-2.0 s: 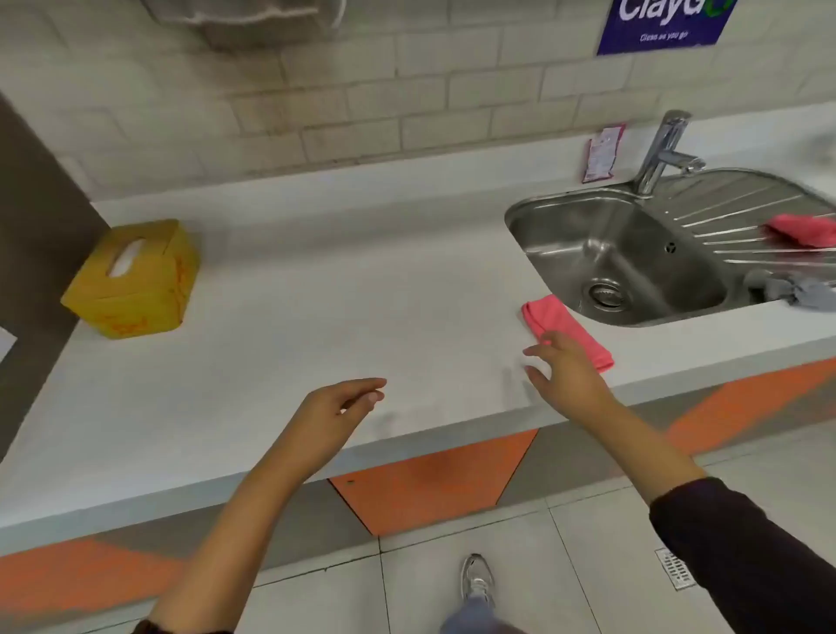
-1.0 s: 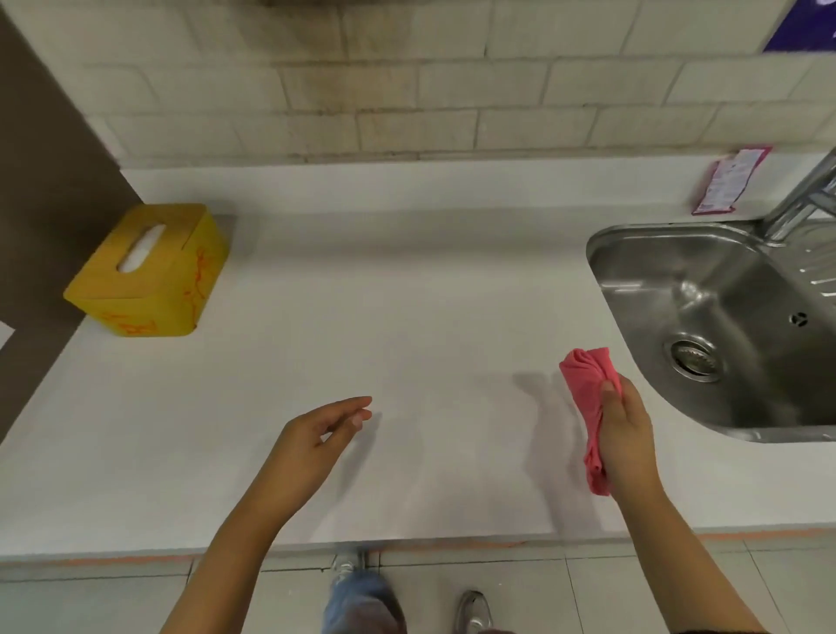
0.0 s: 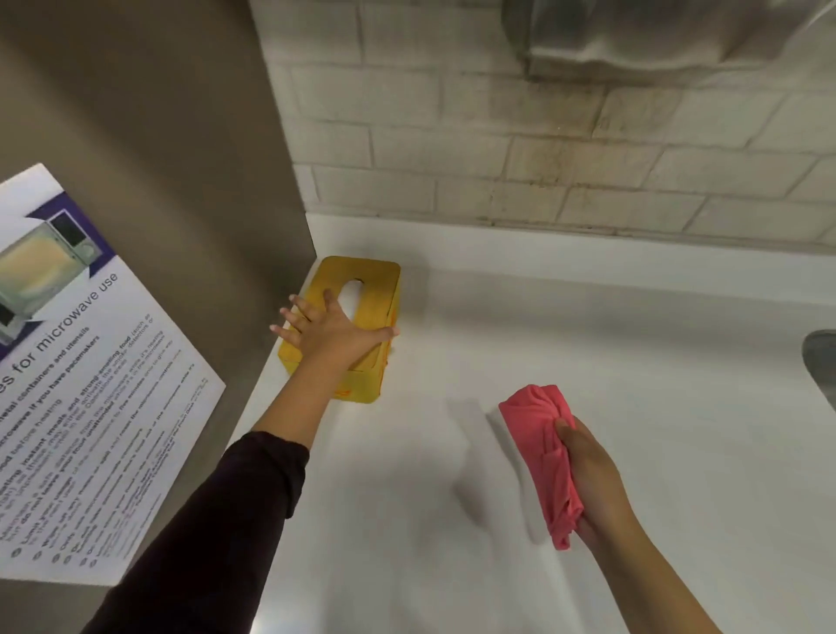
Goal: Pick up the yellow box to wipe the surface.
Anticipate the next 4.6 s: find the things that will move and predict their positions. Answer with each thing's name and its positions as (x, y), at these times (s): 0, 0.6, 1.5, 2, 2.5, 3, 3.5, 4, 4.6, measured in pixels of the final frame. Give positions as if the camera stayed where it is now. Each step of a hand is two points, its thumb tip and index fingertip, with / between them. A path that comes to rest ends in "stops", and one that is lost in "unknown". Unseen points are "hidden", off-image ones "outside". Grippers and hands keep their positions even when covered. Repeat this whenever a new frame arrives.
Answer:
pink cloth: (545, 455) (583, 467) (692, 489) (640, 458) (661, 485) (628, 477) (608, 490) (600, 499) (611, 502)
yellow tissue box: (353, 320) (366, 338) (535, 490) (523, 498) (535, 502) (533, 493) (542, 495) stops
left hand: (400, 328)/(328, 289) (390, 321)/(338, 281) (543, 480)/(548, 434) (531, 449)/(552, 414) (534, 452)/(565, 431) (534, 442)/(561, 422) (545, 443)/(560, 422) stops
right hand: (558, 421)/(538, 408) (594, 435)/(572, 420) (689, 470)/(693, 419) (633, 461)/(628, 410) (658, 496)/(652, 443) (626, 488)/(615, 436) (611, 506)/(598, 450) (603, 513)/(590, 458) (615, 508)/(598, 456)

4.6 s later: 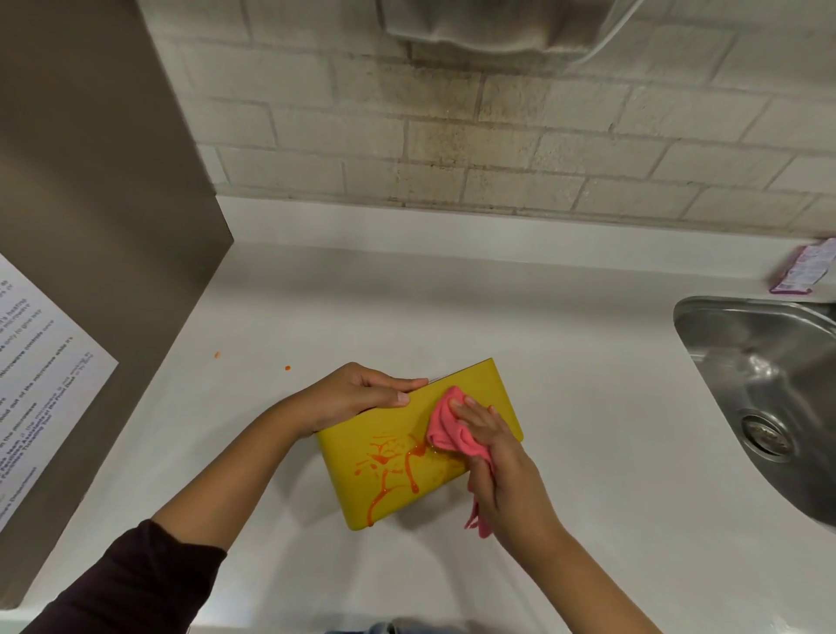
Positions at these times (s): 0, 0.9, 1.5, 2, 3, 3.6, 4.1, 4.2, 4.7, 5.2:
pink cloth: (453, 431) (414, 456) (419, 456) (417, 451) (375, 458) (392, 452) (377, 463) (380, 452) (376, 466) (380, 479)
yellow tissue box: (415, 444) (412, 438) (408, 446) (407, 440) (410, 432) (408, 430) (410, 429) (409, 427) (409, 428) (406, 422)
left hand: (410, 394)/(429, 376) (404, 394)/(424, 376) (402, 394)/(424, 382) (400, 389)/(420, 379) (396, 385)/(416, 379) (398, 382)/(414, 375) (398, 385)/(415, 378) (396, 384)/(414, 375) (397, 383)/(415, 376) (393, 378)/(410, 371)
right hand: (470, 442)/(456, 398) (434, 470)/(413, 431) (438, 470)/(420, 429) (434, 462)/(415, 424) (394, 469)/(377, 433) (406, 457)/(389, 422) (395, 469)/(375, 439) (398, 458)/(376, 425) (399, 471)/(373, 442) (403, 484)/(374, 454)

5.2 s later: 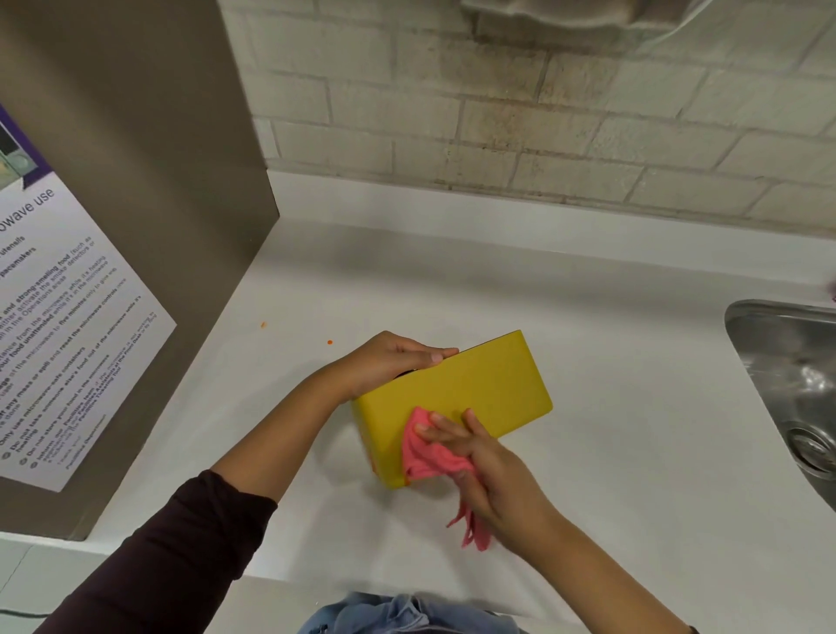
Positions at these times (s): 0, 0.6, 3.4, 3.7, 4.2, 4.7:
pink cloth: (427, 454) (434, 454) (539, 494) (602, 463) (532, 372) (483, 354)
yellow tissue box: (452, 401) (450, 398) (452, 363) (450, 368) (449, 379) (440, 375)
left hand: (442, 357)/(458, 351) (440, 353)/(455, 350) (414, 311)/(435, 325) (399, 317)/(428, 327) (409, 321)/(436, 335) (404, 317)/(429, 334)
right hand: (448, 461)/(423, 429) (458, 461)/(432, 428) (504, 444)/(507, 477) (599, 395)/(584, 399) (559, 343)/(541, 318) (502, 359)/(487, 319)

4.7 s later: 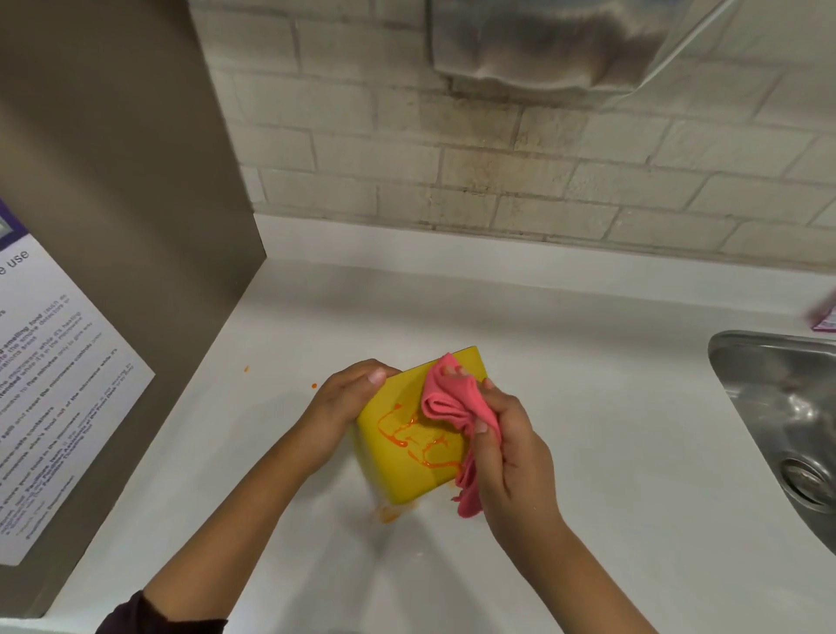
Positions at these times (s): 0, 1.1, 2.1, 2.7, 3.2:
pink cloth: (460, 412) (448, 417) (447, 422) (454, 425) (456, 433)
right hand: (480, 416)/(462, 377) (469, 431)/(450, 382) (470, 433)/(450, 407) (471, 418)/(447, 403) (476, 430)/(452, 412)

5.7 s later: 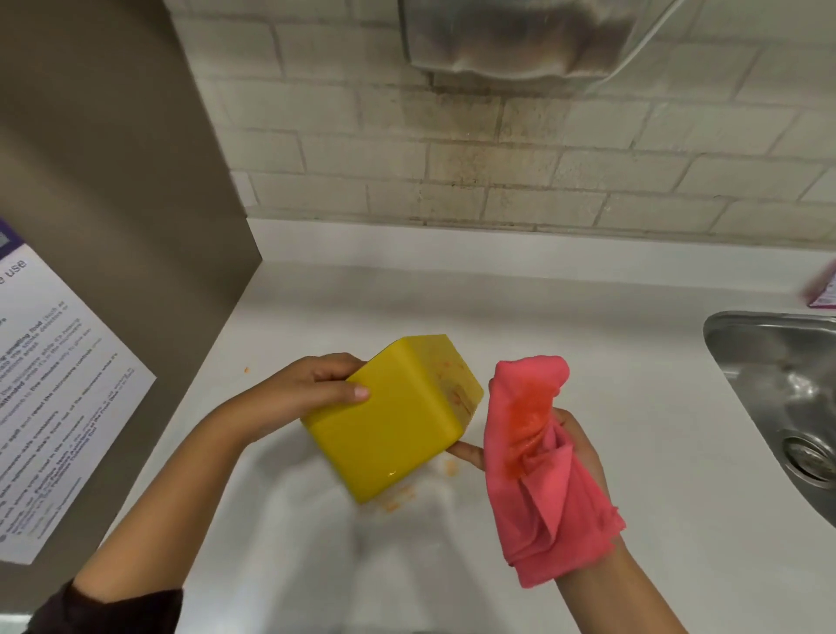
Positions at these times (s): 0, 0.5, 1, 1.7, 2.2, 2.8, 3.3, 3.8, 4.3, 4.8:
pink cloth: hidden (403, 508) (446, 401) (398, 382) (393, 380) (372, 391) (364, 407) (359, 412) (356, 415) (366, 411)
yellow tissue box: (395, 416) (368, 420) (359, 426) (346, 422) (351, 422) (358, 418) stops
left hand: (369, 395)/(388, 380) (306, 383)/(329, 404) (299, 404)/(325, 395) (308, 381)/(332, 377) (316, 384)/(336, 373) stops

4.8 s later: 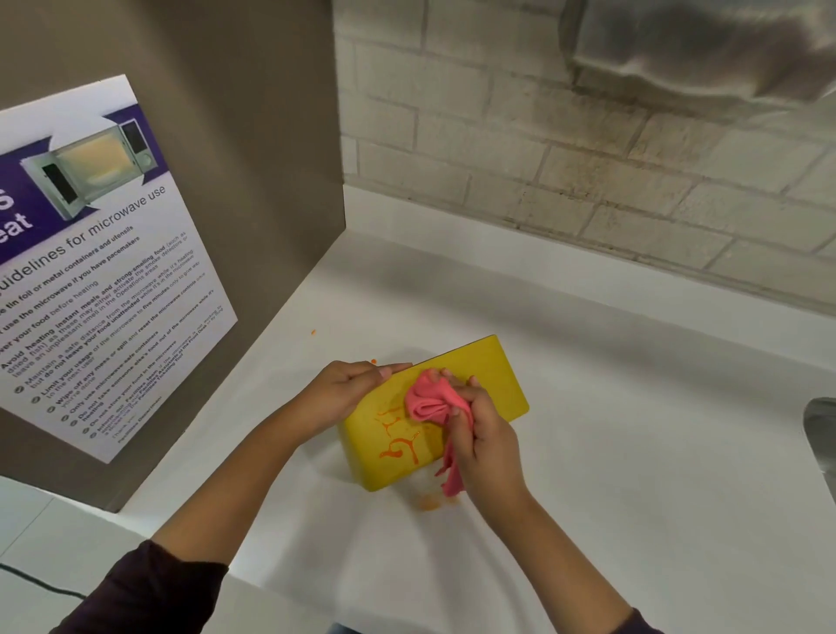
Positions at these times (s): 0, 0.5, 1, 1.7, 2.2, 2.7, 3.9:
pink cloth: (435, 407) (429, 406) (425, 415) (403, 407) (395, 416) (359, 493) (515, 402)
right hand: (453, 406)/(439, 379) (443, 407)/(428, 381) (438, 415)/(423, 387) (419, 401)/(398, 383) (409, 409)/(386, 389) (379, 481)/(354, 465) (545, 368)/(532, 358)

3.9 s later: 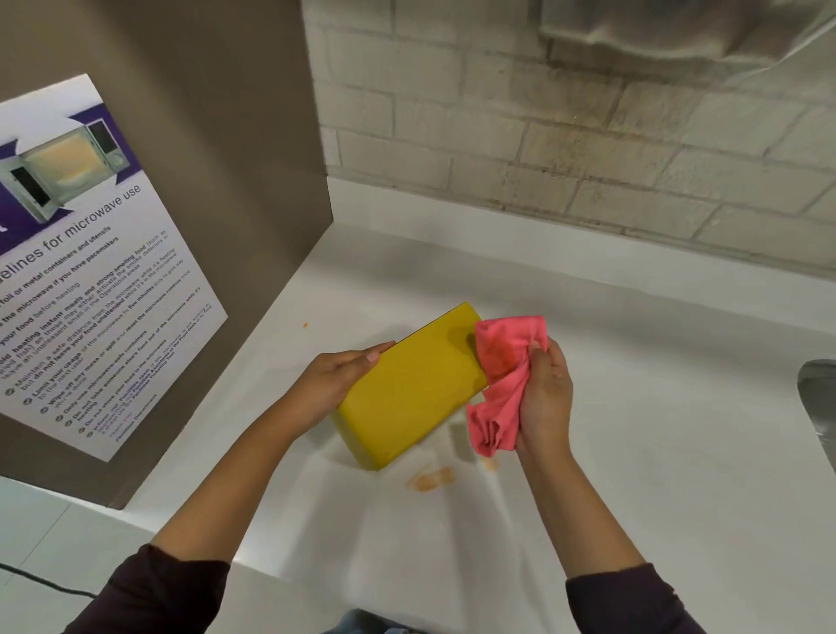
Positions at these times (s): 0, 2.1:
pink cloth: (503, 379) (443, 478)
yellow tissue box: (411, 386) (371, 378)
left hand: (378, 348)/(398, 343) (338, 322)/(364, 329)
right hand: (532, 344)/(516, 335) (427, 413)/(414, 408)

